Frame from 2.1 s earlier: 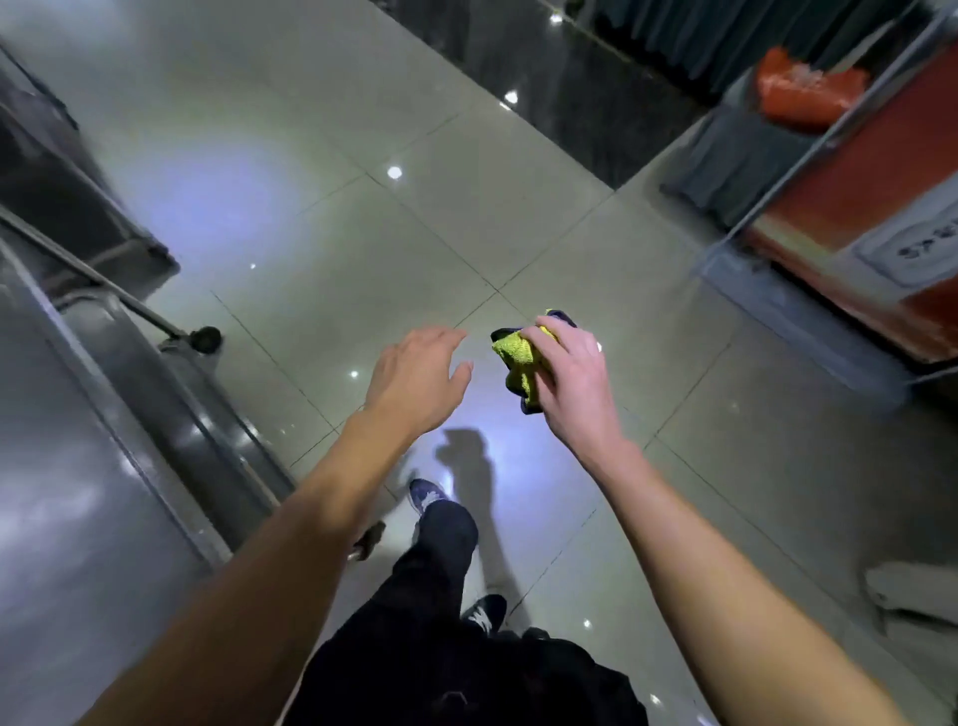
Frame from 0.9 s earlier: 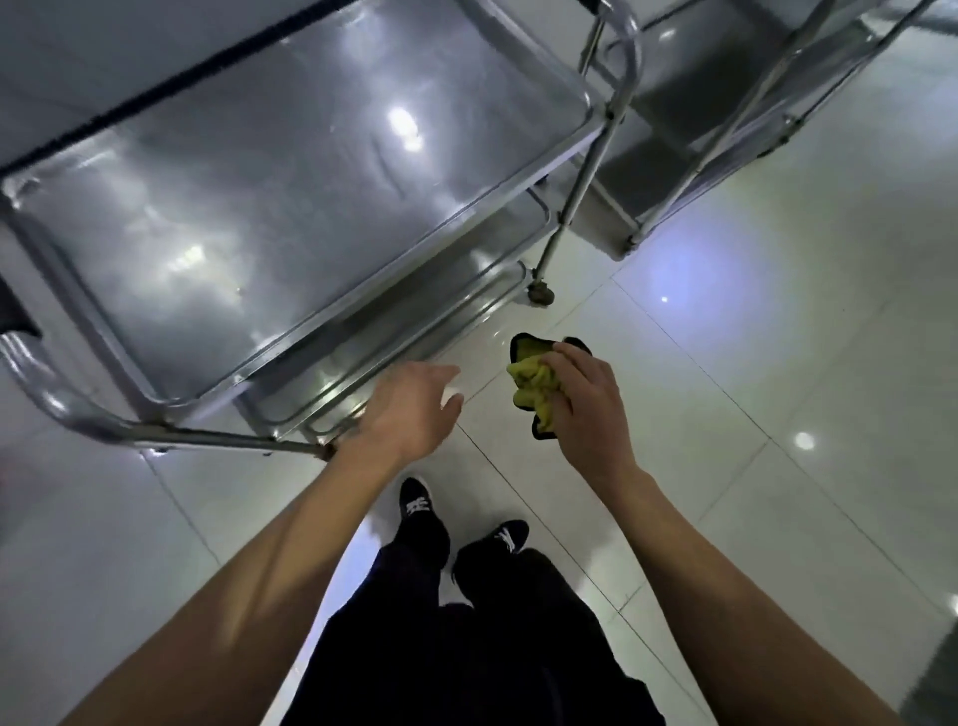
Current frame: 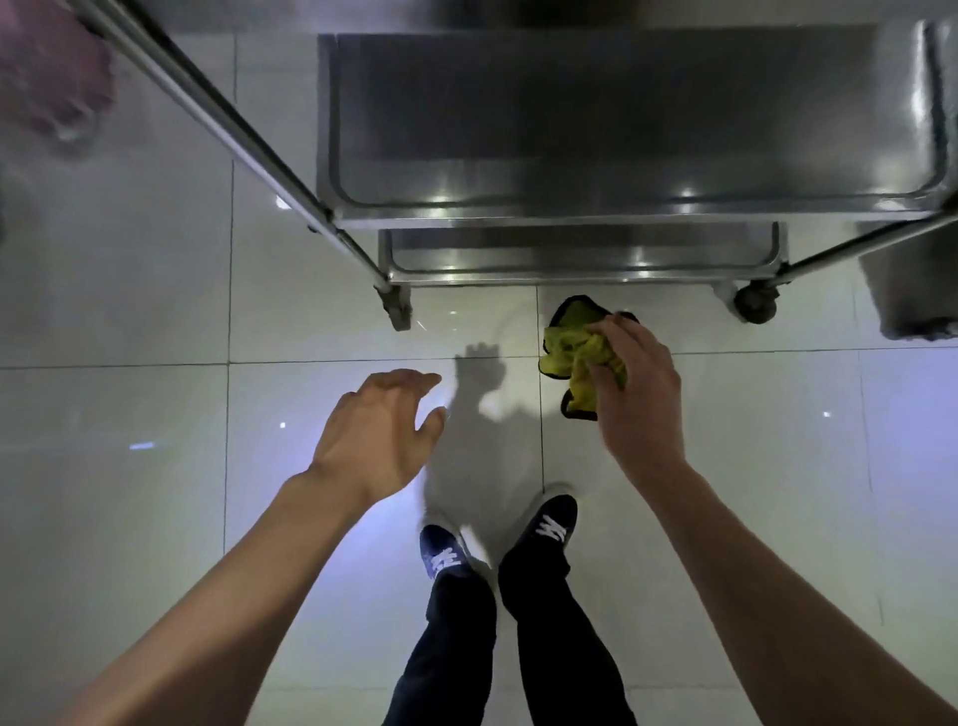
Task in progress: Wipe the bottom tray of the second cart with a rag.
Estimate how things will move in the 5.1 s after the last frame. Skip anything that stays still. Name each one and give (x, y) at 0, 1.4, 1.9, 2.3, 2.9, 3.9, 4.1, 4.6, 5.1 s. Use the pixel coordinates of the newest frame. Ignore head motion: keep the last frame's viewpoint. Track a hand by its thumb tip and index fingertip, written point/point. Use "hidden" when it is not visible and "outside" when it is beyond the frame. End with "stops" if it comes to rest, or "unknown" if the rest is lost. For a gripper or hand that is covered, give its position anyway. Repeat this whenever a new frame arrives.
yellow rag with black trim: (578, 355) (461, 250) (441, 245) (402, 242) (525, 242) (506, 225) (446, 223) (412, 221) (576, 213)
left hand: (437, 403)/(433, 368) (424, 274)/(423, 271) (416, 293)/(423, 271) (401, 296)/(407, 284) (489, 269)/(487, 261) (431, 265)/(426, 261) (411, 272)/(408, 280) (421, 277)/(417, 277) (508, 245)/(498, 242)
right hand: (599, 359)/(592, 330) (461, 256)/(460, 227) (436, 261)/(431, 239) (400, 263)/(387, 243) (522, 260)/(518, 247) (499, 252)/(497, 221) (441, 249)/(434, 221) (414, 237)/(400, 218) (569, 227)/(572, 205)

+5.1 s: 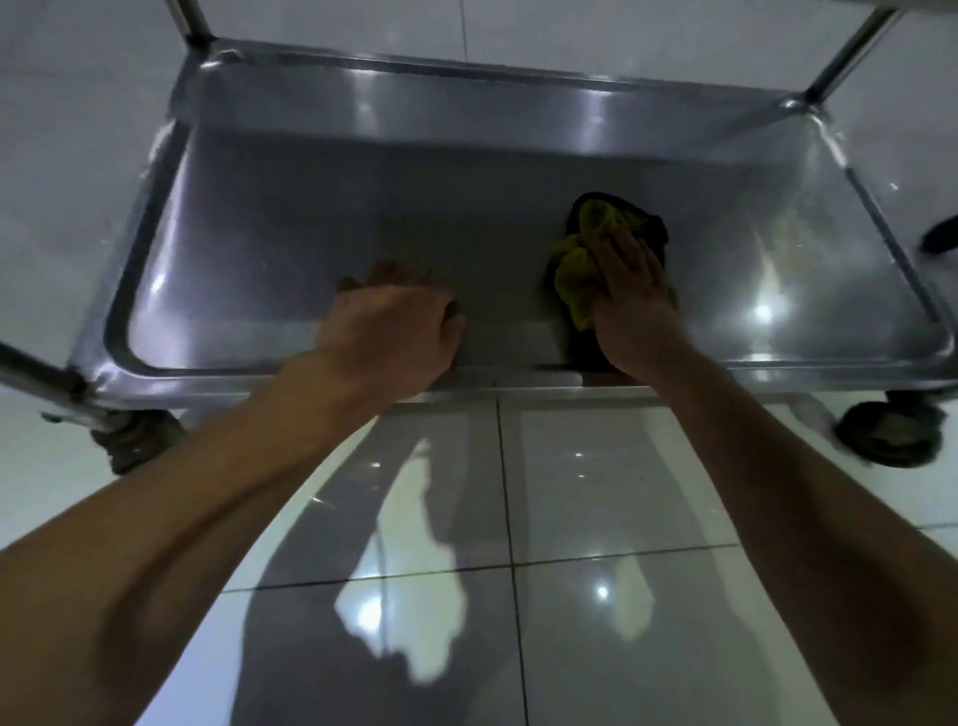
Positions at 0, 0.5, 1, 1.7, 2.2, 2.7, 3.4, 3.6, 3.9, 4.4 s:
yellow rag with black trim: (599, 257) (643, 257) (323, 189) (372, 191) (639, 282) (630, 333) (618, 322) (635, 318) (746, 305) (920, 304)
left hand: (457, 309)/(434, 307) (414, 312)/(411, 297) (249, 307)/(254, 294) (314, 310)/(312, 302) (570, 372)/(556, 360) (549, 387)/(548, 361) (552, 351)/(526, 330) (591, 356)/(570, 365) (651, 346)/(614, 352) (733, 348)/(718, 342)
right hand: (587, 283)/(586, 248) (618, 275)/(627, 229) (307, 222)/(299, 179) (356, 222)/(355, 185) (632, 308)/(625, 259) (618, 368)/(610, 317) (611, 351)/(594, 308) (630, 351)/(605, 307) (745, 338)/(719, 297) (907, 342)/(895, 295)

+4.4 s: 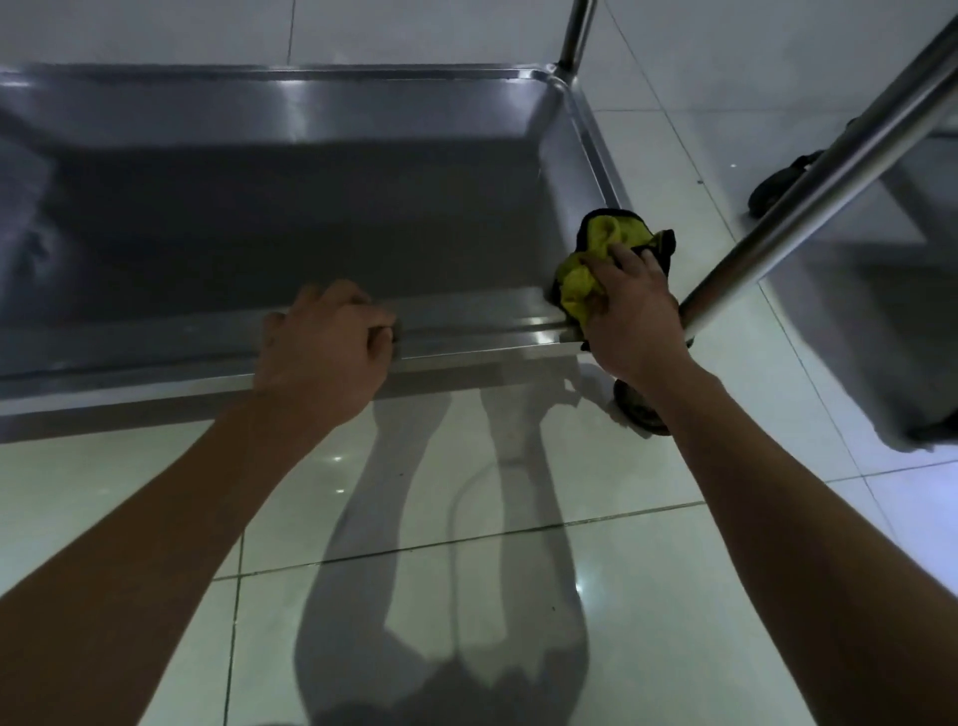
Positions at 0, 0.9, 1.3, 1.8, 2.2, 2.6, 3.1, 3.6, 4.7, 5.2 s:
yellow rag with black trim: (606, 263) (278, 277) (444, 247) (591, 212) (465, 214) (233, 203) (359, 198) (581, 171) (460, 154) (591, 199)
left hand: (384, 326)/(388, 322) (229, 359)/(240, 356) (343, 316)/(337, 314) (396, 309)/(397, 293) (295, 310)/(280, 300) (214, 334)/(216, 325) (275, 297)/(269, 293) (330, 249)/(306, 250) (318, 277)/(309, 250) (329, 284)/(322, 259)
right hand: (597, 303)/(591, 257) (272, 331)/(250, 280) (433, 285)/(423, 246) (578, 259)/(574, 210) (439, 260)/(435, 213) (217, 253)/(200, 210) (355, 244)/(341, 198) (571, 208)/(570, 178) (436, 184)/(441, 158) (570, 240)/(571, 200)

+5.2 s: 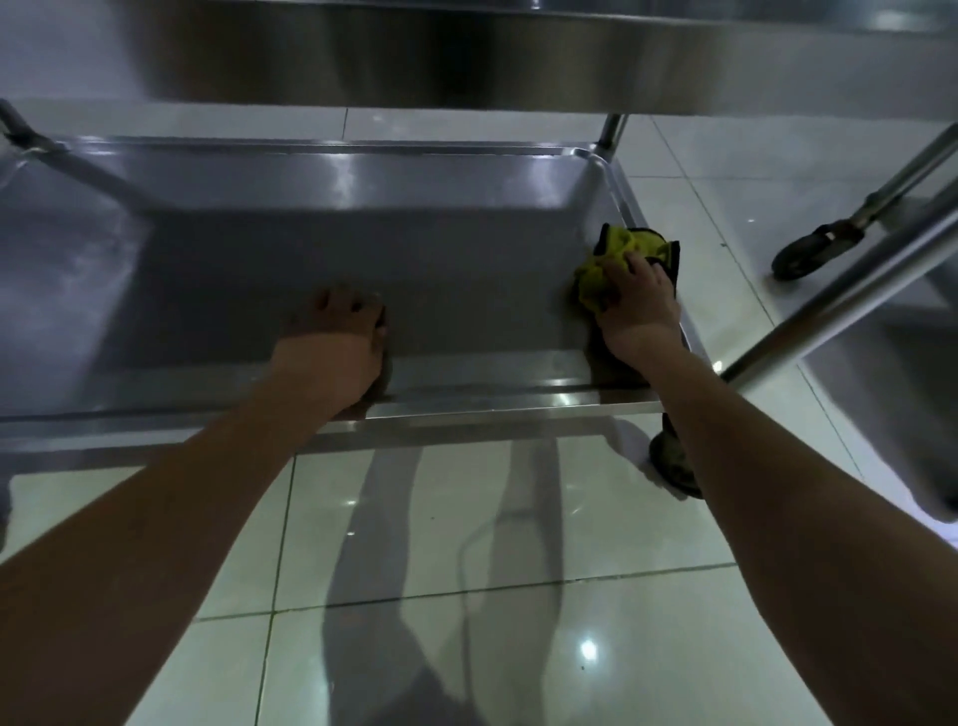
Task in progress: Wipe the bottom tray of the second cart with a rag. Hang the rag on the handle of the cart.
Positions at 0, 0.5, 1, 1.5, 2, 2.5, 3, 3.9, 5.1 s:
yellow rag with black trim: (623, 263) (624, 328) (383, 350) (256, 374) (20, 656) hidden hidden hidden hidden
left hand: (380, 334)/(374, 310) (397, 421)/(395, 388) (243, 459)/(272, 402) outside/(47, 423) outside unknown
right hand: (602, 299)/(604, 263) (614, 367)/(606, 333) (342, 429)/(331, 369) (254, 487)/(184, 418) outside unknown

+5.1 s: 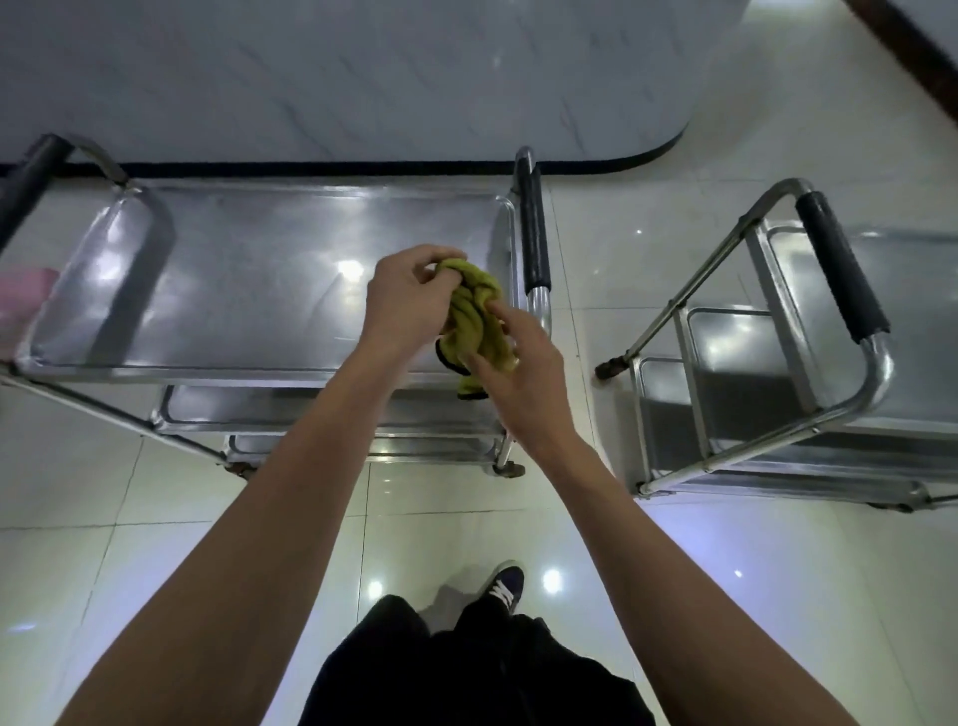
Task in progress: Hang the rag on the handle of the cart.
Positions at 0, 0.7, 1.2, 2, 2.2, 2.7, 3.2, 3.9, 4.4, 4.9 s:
yellow rag with black trim: (473, 322) (458, 243) (521, 138) (519, 244) (521, 250) (533, 238) (516, 245) stops
steel three-tier cart with black handle grips: (861, 352) (861, 352) (861, 352) (861, 352) (861, 352) (861, 352) (861, 352) outside outside (914, 344)
left hand: (449, 274)/(468, 260) (438, 191)/(439, 162) (498, 88)/(500, 69) (488, 267)/(495, 249) (492, 274)/(500, 256) (534, 243)/(534, 228) (727, 263)/(725, 248) (852, 286)/(856, 274) (813, 283)/(823, 264) (750, 275)/(768, 256)
right hand: (461, 342)/(474, 302) (512, 219)/(497, 201) (572, 82)/(561, 73) (550, 248)/(543, 241) (554, 257)/(547, 250) (567, 264)/(562, 243) (786, 289)/(780, 263) (878, 342)/(876, 307) (837, 337)/(835, 301) (782, 325)/(780, 289)

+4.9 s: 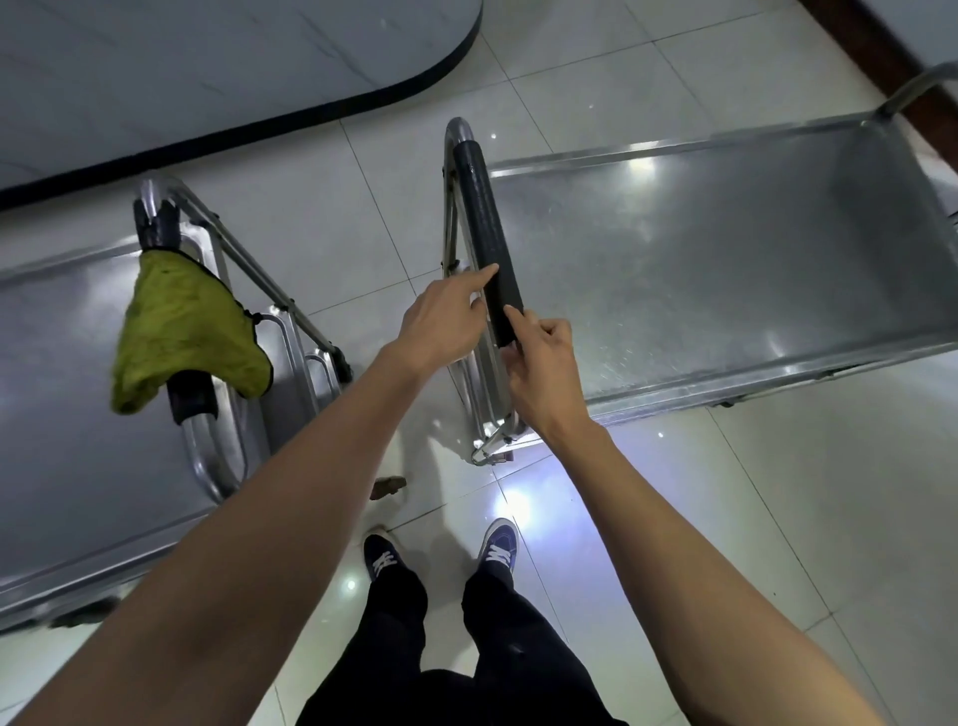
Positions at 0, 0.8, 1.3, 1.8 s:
steel three-tier cart with black handle grips: (704, 269) (607, 264) (568, 250) (475, 279)
left hand: (474, 295)/(493, 258) (451, 271)/(472, 259) (401, 261)/(416, 262) (330, 277)/(358, 257)
right hand: (520, 353)/(509, 305) (457, 368)/(459, 310) (404, 368)/(406, 309) (335, 378)/(345, 321)

